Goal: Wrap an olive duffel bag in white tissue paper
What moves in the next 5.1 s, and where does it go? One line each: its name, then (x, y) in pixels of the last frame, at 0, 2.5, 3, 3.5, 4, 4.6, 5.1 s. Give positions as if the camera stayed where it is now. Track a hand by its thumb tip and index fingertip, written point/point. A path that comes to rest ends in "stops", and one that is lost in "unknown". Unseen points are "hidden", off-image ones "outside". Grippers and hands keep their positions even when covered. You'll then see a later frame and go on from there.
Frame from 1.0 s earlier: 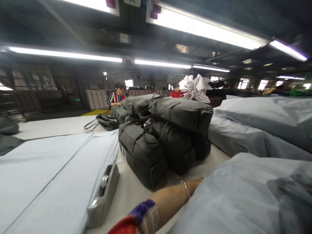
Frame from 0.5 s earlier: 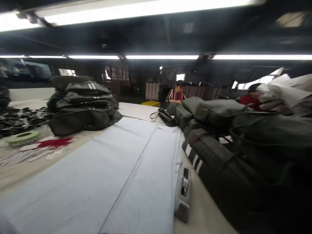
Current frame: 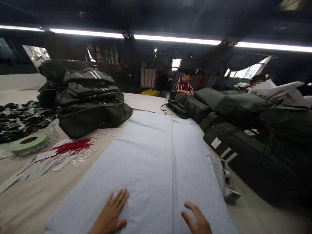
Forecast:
white tissue paper sheet: (134, 172) (133, 147) (146, 137) (143, 136) (140, 136) (142, 133) (144, 134)
right hand: (184, 213)/(185, 205) (167, 170)/(165, 176) (164, 149)/(168, 144) (157, 145)/(160, 140) (157, 141)/(157, 136) (162, 137)/(163, 134) (160, 138)/(163, 135)

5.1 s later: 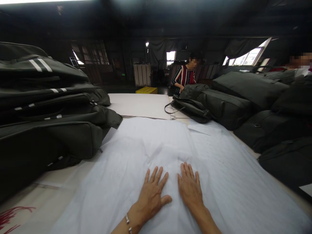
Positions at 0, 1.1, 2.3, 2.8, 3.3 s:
right hand: (180, 175)/(183, 165) (182, 170)/(182, 161) (175, 171)/(176, 160) stops

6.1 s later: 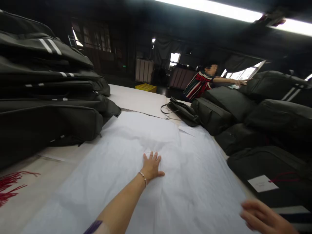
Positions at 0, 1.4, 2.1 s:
white tissue paper sheet: (129, 169) (135, 158) (134, 167)
left hand: (165, 174)/(161, 157) (167, 172)/(161, 157) (166, 168)/(168, 159)
right hand: (219, 187)/(222, 188) (171, 145)/(181, 139) (171, 179)/(170, 167)

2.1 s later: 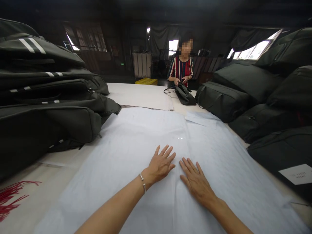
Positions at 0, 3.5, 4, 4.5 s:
white tissue paper sheet: (139, 166) hidden hidden outside

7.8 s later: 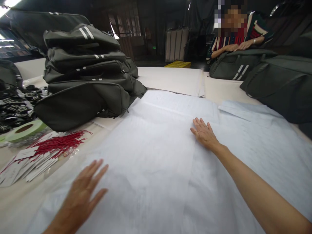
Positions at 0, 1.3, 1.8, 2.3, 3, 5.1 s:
white tissue paper sheet: (149, 159) (148, 158) (151, 152) (152, 157) (150, 163) (149, 164)
right hand: (192, 129)/(194, 121) (183, 165)/(184, 148) (191, 127)/(195, 121) stops

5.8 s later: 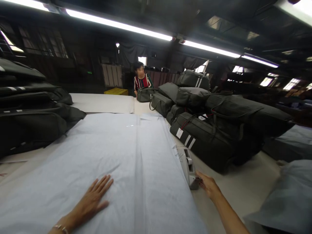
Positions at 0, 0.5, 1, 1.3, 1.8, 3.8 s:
white tissue paper sheet: (95, 169) (91, 178) (90, 171) (91, 168) (94, 168) (79, 202)
left hand: (107, 203)/(112, 182) (108, 207)/(113, 183) (107, 209)/(111, 182) (108, 204)/(112, 183) (107, 203)/(112, 182) (109, 209)/(108, 178)
right hand: (196, 172)/(196, 174) (202, 183)/(204, 187) (137, 155)/(141, 157) (118, 146)/(121, 144) unknown

